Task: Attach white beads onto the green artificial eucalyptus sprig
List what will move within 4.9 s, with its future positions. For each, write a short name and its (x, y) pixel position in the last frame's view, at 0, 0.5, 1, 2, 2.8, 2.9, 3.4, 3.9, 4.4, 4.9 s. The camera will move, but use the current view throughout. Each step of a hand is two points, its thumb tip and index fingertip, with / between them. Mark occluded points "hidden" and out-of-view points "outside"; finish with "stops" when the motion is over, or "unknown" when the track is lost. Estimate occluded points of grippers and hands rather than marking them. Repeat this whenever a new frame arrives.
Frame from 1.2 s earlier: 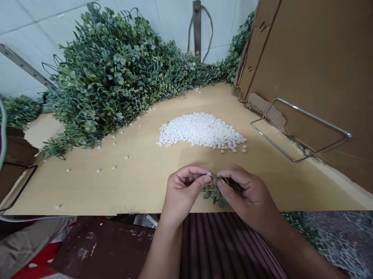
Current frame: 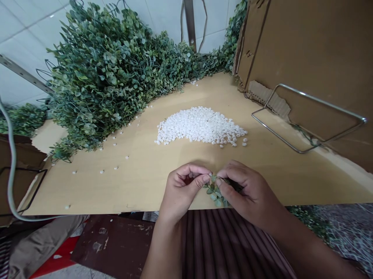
small white bead: (210, 175) (209, 175) (209, 174) (212, 174) (213, 173) (213, 173) (212, 172) (215, 170) (216, 169) (217, 168)
left hand: (214, 176)/(210, 174) (215, 175)/(211, 173) (215, 175)/(210, 172) (217, 173)/(213, 174) (218, 174)/(214, 175) (218, 173)/(215, 174) (215, 172)/(214, 170) (217, 170)/(218, 169) (220, 168)/(219, 168) (220, 167)/(218, 167)
right hand: (220, 178)/(221, 192) (217, 177)/(223, 192) (214, 175)/(221, 190) (217, 175)/(222, 188) (218, 174)/(216, 185) (218, 174)/(216, 185) (218, 174)/(217, 185) (220, 172)/(219, 183) stops

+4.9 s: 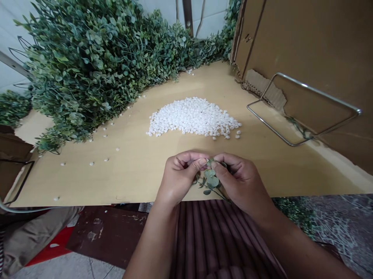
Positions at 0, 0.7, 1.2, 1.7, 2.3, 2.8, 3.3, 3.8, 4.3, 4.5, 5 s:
green artificial eucalyptus sprig: (211, 178) (210, 180) (208, 175) (208, 174) (209, 176) (207, 169) (217, 176) (196, 193) (196, 180) (198, 174) (197, 174)
small white bead: (207, 160) (208, 160) (206, 158) hidden hidden (208, 154) (221, 163) (193, 180) (183, 187) (185, 177) (182, 178)
left hand: (211, 159)/(209, 160) (213, 158)/(211, 160) (211, 159)/(208, 153) (211, 162)/(209, 162) (211, 161)/(211, 162) (197, 163)/(198, 153) (203, 166)/(199, 167) (194, 164)/(194, 166) (177, 153)/(181, 155) (157, 138)/(162, 136) (156, 133)/(164, 132)
right hand: (213, 163)/(211, 174) (212, 165)/(213, 176) (212, 162)/(210, 174) (211, 163)/(208, 172) (213, 164)/(213, 175) (210, 157)/(208, 166) (220, 156)/(218, 170) (191, 174)/(188, 172) (196, 165)/(198, 176) (199, 162)/(199, 173) (197, 161)/(199, 174)

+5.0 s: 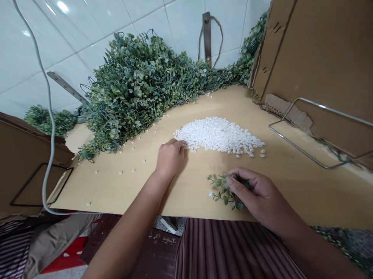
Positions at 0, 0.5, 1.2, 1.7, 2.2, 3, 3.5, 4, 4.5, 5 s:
green artificial eucalyptus sprig: (226, 191) (223, 191) (228, 191) (228, 190) (229, 191) (228, 192) (228, 193) (227, 195) (228, 193) (231, 185)
small white bead: (211, 194) (208, 192) hidden hidden hidden hidden hidden hidden hidden (212, 185)
small white bead: hidden (207, 163) (216, 175) (216, 176) (220, 179) (221, 179) (221, 182) (219, 179) (224, 175) (228, 170)
left hand: (181, 148)/(187, 147) (209, 162)/(211, 157) (220, 177)/(220, 173) (222, 180)/(219, 175) (223, 182)/(224, 179) (222, 181)/(228, 175) (222, 182)/(230, 177) (221, 179)/(224, 178) (224, 179)/(227, 178) (209, 177)/(212, 169)
right hand: (226, 178)/(228, 191) (224, 178)/(221, 186) (226, 180)/(223, 186) (229, 181)/(224, 182) (234, 183)/(229, 187) (234, 183)/(230, 191) (233, 184)/(230, 193) (229, 183)/(224, 186) (230, 180)/(225, 185) (232, 174)/(230, 178)

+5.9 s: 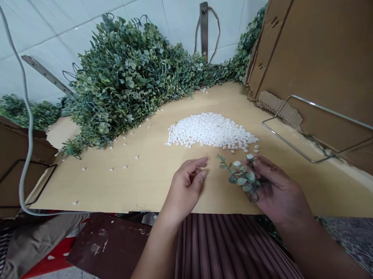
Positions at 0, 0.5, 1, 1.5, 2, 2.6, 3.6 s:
green artificial eucalyptus sprig: (242, 176) (245, 181) (235, 183) (232, 190) (227, 184) (221, 189) (219, 192)
small white bead: (237, 164) (243, 172) (226, 179) (237, 200) (215, 197) (208, 180) (206, 188)
small white bead: (250, 157) (240, 161) (229, 162) (208, 190) hidden hidden (210, 215)
left hand: (209, 171)/(211, 160) (226, 166)/(227, 160) (228, 172)/(228, 170) (224, 166)/(221, 168) (220, 163)/(220, 165) (186, 146)/(191, 143) (196, 147)/(200, 145)
right hand: (254, 163)/(251, 160) (244, 166)/(241, 166) (230, 166)/(229, 169) (277, 164)/(261, 197) (218, 169)/(211, 168) (217, 168)/(216, 177) (214, 172)/(212, 175)

